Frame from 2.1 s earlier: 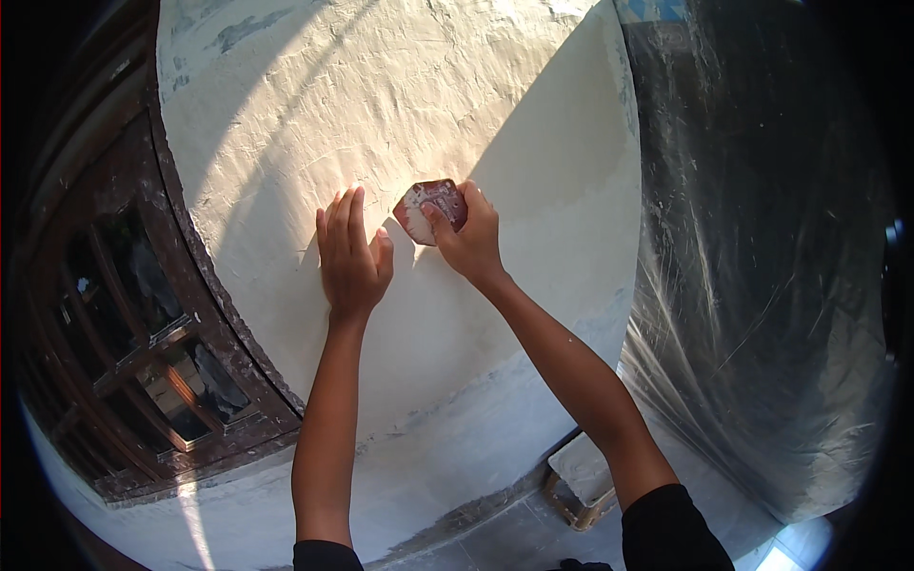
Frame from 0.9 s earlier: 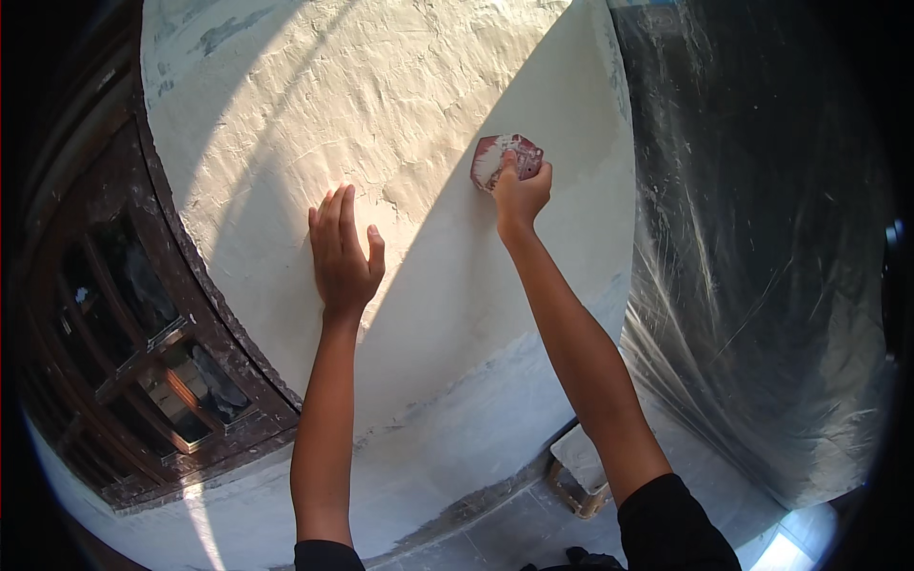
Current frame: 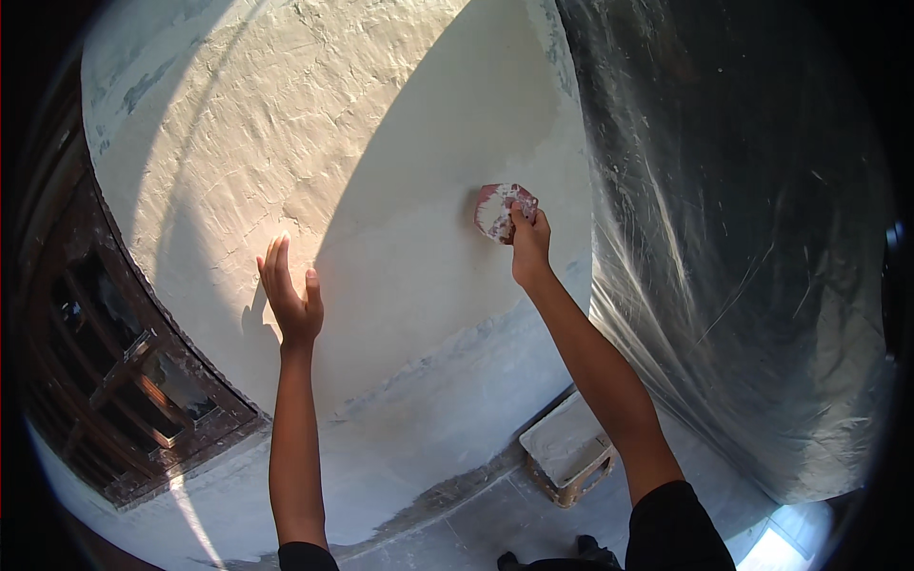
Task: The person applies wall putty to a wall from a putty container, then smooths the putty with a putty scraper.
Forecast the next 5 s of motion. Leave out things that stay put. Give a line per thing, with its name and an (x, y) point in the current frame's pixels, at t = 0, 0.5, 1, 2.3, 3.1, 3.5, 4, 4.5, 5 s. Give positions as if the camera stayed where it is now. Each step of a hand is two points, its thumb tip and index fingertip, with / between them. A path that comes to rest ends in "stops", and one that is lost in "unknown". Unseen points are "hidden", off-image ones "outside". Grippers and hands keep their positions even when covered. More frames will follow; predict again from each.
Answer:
red hexagonal putty scraper: (506, 213) (587, 344) (609, 420) (608, 437) (603, 441) (598, 447) (578, 430) (558, 345) (436, 279)
left hand: (309, 269)/(284, 236) (508, 397)/(503, 376) (545, 478)/(528, 465) (568, 492)/(538, 476) unknown
right hand: (514, 204)/(516, 206) (594, 335)/(590, 336) (614, 416)/(614, 413) (614, 434)/(609, 433) (606, 439)/(599, 441) (593, 446)/(589, 446) (577, 426)/(572, 429) (569, 346)/(558, 340) (447, 287)/(434, 278)

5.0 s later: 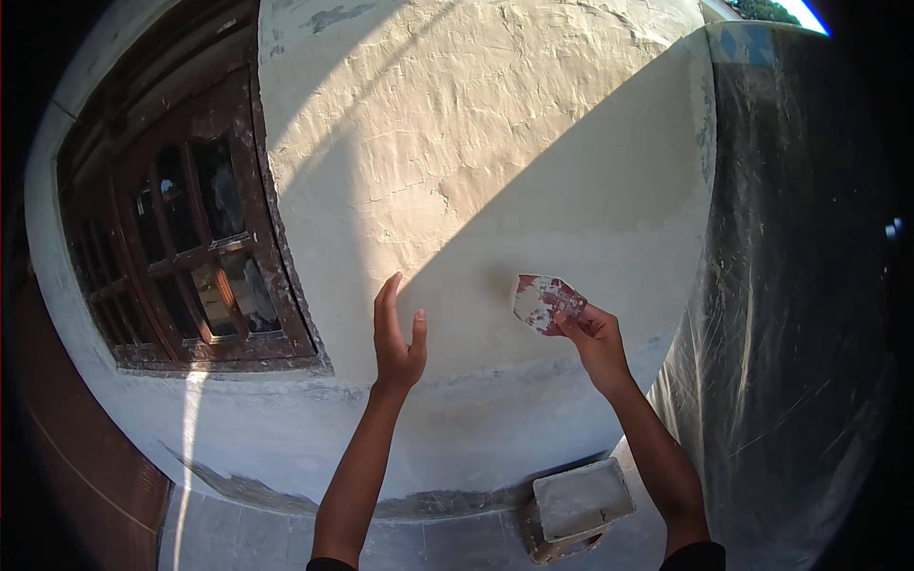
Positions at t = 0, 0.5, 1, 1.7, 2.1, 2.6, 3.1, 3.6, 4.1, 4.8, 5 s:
red hexagonal putty scraper: (548, 304) (421, 203) (434, 213) (422, 240) (444, 198) (568, 194) (512, 184) (424, 198) (504, 190) (541, 179) (422, 199)
left hand: (418, 312)/(397, 276) (371, 223)/(355, 186) unknown
right hand: (556, 314)/(546, 302) (431, 231)/(420, 200) (440, 245)/(427, 219) (434, 260)/(430, 240) (436, 191)/(456, 195) (570, 178)/(576, 185) (509, 172)/(522, 178) (414, 198)/(437, 196) (500, 177)/(512, 185) (541, 166)/(548, 175) (413, 201)/(435, 196)

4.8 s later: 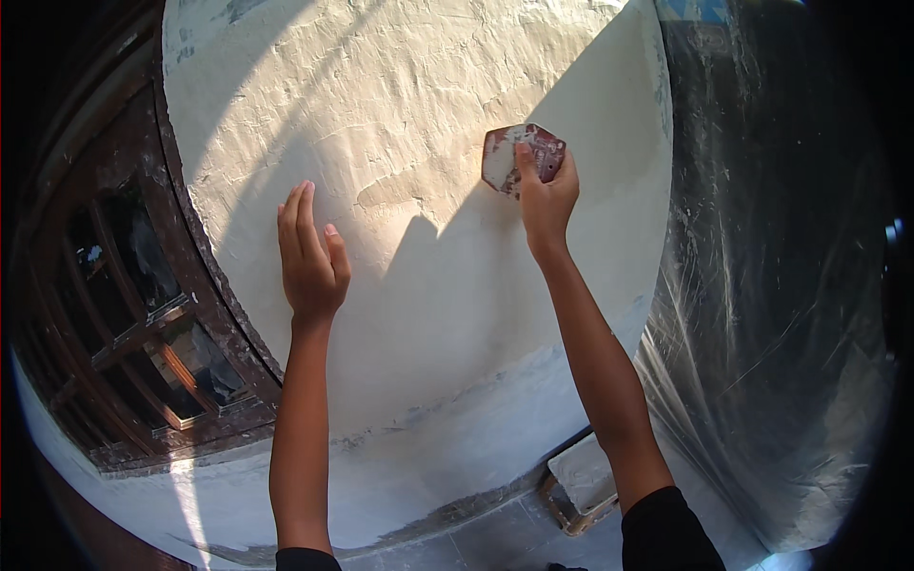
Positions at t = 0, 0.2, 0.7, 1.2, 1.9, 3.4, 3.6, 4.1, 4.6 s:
red hexagonal putty scraper: (521, 158) (391, 204) (511, 163) (567, 183) (511, 191) (522, 157) (534, 161) (582, 180) (568, 173)
right hand: (521, 144)/(527, 153) (381, 207)/(406, 197) (513, 149)/(518, 157) (573, 166)/(575, 177) (510, 175)/(516, 184) (525, 143)/(531, 151) (536, 143)/(539, 151) (590, 168)/(588, 174) (576, 157)/(576, 164)

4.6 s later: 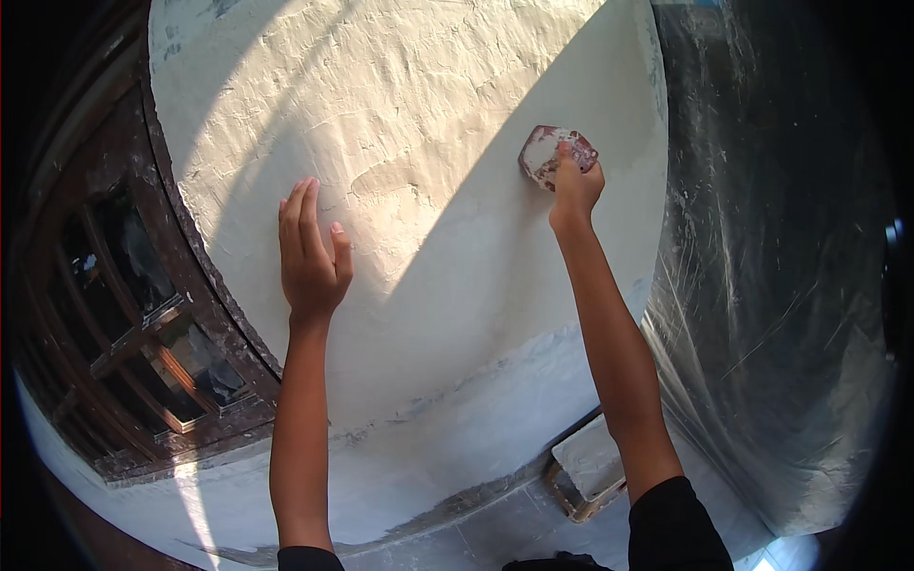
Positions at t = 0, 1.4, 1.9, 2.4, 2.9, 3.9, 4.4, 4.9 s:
red hexagonal putty scraper: (557, 157) (389, 209) (572, 205) (604, 272) (635, 396) (633, 447) (632, 455) (632, 458)
right hand: (564, 141)/(564, 148) (386, 216)/(406, 199) (579, 193)/(580, 194) (616, 261)/(609, 257) (638, 386)/(636, 386) (637, 446)/(635, 443) (637, 454)/(634, 451) (634, 457)/(627, 456)

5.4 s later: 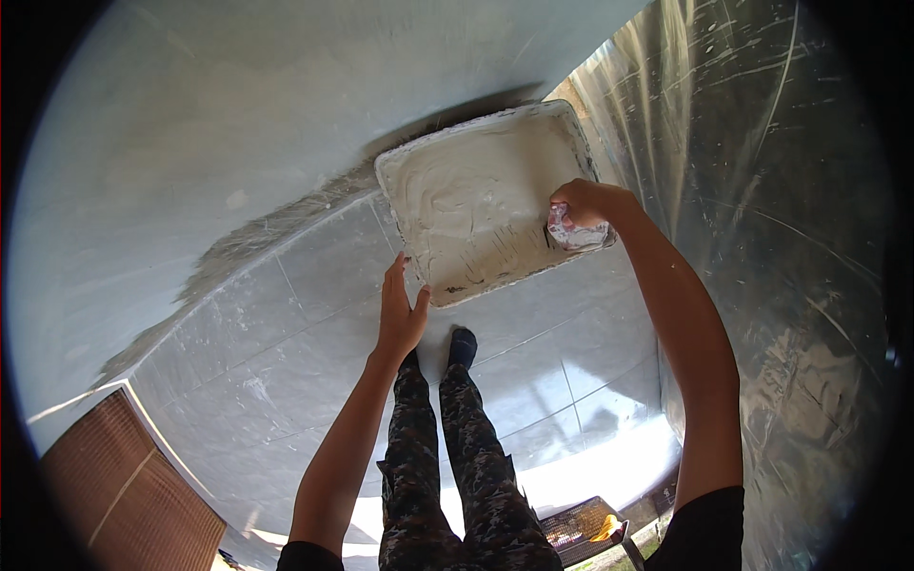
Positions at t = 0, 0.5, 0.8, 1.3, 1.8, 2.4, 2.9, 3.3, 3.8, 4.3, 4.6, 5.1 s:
red hexagonal putty scraper: (574, 226) (603, 167) hidden hidden hidden hidden hidden hidden hidden hidden hidden hidden
left hand: (423, 289)/(400, 251) (367, 226)/(331, 170) unknown
right hand: (565, 224)/(555, 213) (613, 145)/(580, 130) unknown

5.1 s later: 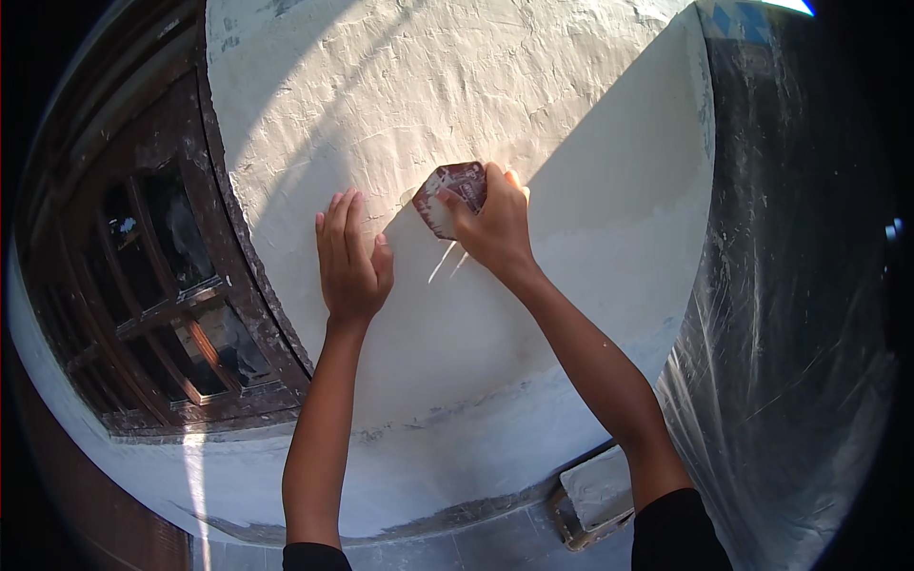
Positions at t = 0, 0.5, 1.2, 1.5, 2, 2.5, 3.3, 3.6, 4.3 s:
red hexagonal putty scraper: (451, 200) (518, 188) (528, 179) (503, 169) (487, 191) (507, 208) (557, 210) (539, 218) (548, 210)
right hand: (458, 190)/(482, 189) (522, 173)/(538, 180) (516, 172)/(534, 172) (488, 169)/(510, 168) (491, 178)/(511, 175) (518, 187)/(535, 187) (553, 202)/(565, 206) (541, 204)/(554, 206) (549, 205)/(564, 204)

